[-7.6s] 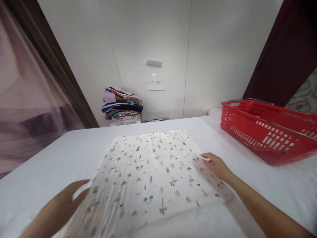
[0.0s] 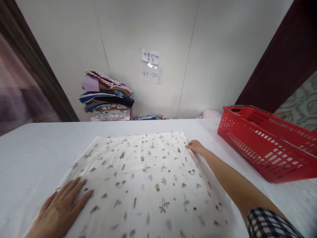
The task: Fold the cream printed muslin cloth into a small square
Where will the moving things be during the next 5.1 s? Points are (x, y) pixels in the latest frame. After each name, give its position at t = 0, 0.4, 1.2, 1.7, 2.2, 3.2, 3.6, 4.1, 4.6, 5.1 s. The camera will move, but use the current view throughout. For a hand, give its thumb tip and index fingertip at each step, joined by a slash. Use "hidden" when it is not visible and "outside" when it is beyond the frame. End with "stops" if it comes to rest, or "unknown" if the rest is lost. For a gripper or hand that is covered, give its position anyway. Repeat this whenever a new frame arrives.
cream printed muslin cloth: (141, 182) (147, 184) (150, 182) (148, 182) (145, 186) (131, 202) (127, 199) (121, 202) stops
left hand: (82, 200)/(90, 181) (82, 184)/(83, 180) (112, 144)/(108, 140) (108, 147)/(103, 142) (91, 181)/(88, 167) outside outside/(206, 231) (222, 206)/(219, 210) (216, 196)/(214, 198) (225, 216)/(225, 213)
right hand: (186, 147)/(188, 148) (188, 147)/(190, 147) (164, 143)/(167, 138) (172, 140)/(175, 135) (182, 164)/(183, 153) (234, 196)/(230, 192) (235, 219)/(227, 204) (236, 215)/(229, 203) (226, 220)/(231, 227) (236, 220)/(236, 212)

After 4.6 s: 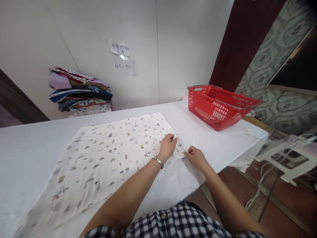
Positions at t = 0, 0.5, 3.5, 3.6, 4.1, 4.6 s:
cream printed muslin cloth: (113, 156) (114, 156) (128, 155) (128, 156) (127, 155) (130, 156)
left hand: (176, 139)/(176, 141) (184, 149)/(185, 149) (37, 210)/(40, 195) (70, 191)/(65, 178) (71, 181)/(78, 171) (81, 158)/(78, 153)
right hand: (186, 153)/(189, 155) (188, 148)/(190, 146) unknown

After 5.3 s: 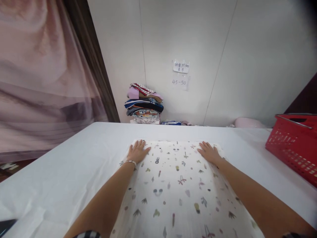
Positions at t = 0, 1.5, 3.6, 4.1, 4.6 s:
cream printed muslin cloth: (176, 188) (177, 207) (189, 236) (188, 210) (183, 177)
left hand: (149, 147)/(145, 142) outside outside outside/(60, 217) (129, 151)/(127, 155)
right hand: (199, 150)/(200, 144) outside unknown

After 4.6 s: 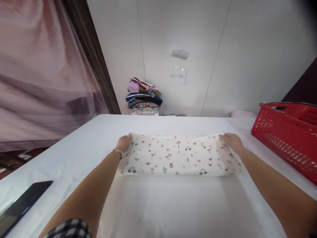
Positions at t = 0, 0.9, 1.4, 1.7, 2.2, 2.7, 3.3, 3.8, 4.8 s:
cream printed muslin cloth: (177, 155) (173, 155) (179, 156) (182, 156) (156, 151) (156, 149) (162, 150) (160, 151) (159, 151)
left hand: (132, 136)/(131, 140) (137, 139)/(132, 134) (131, 146)/(128, 144) (125, 157)/(120, 158) (112, 141)/(107, 141) (182, 157)/(180, 152) (195, 166)/(194, 169) (197, 167)/(195, 169) (198, 165)/(198, 170)
right hand: (220, 136)/(223, 139) (205, 137)/(208, 131) (208, 146)/(207, 142) unknown

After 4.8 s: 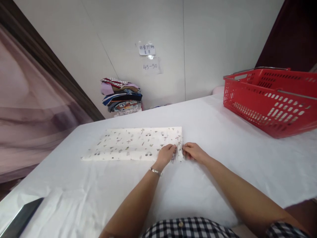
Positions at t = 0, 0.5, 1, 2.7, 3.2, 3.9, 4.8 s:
cream printed muslin cloth: (136, 144) (136, 144) (138, 146) (157, 146) (152, 140) (155, 146) (154, 148)
left hand: (175, 146)/(176, 151) (169, 148)/(167, 141) (165, 150)/(164, 144) (117, 130)/(112, 129) (157, 147)/(157, 138) (164, 135)/(168, 131) (165, 135)/(170, 132)
right hand: (183, 150)/(184, 152) (181, 154)/(183, 154) (185, 141)/(185, 139) (195, 145)/(204, 141) (182, 156)/(183, 160) (186, 145)/(184, 146) (180, 141)/(182, 143)

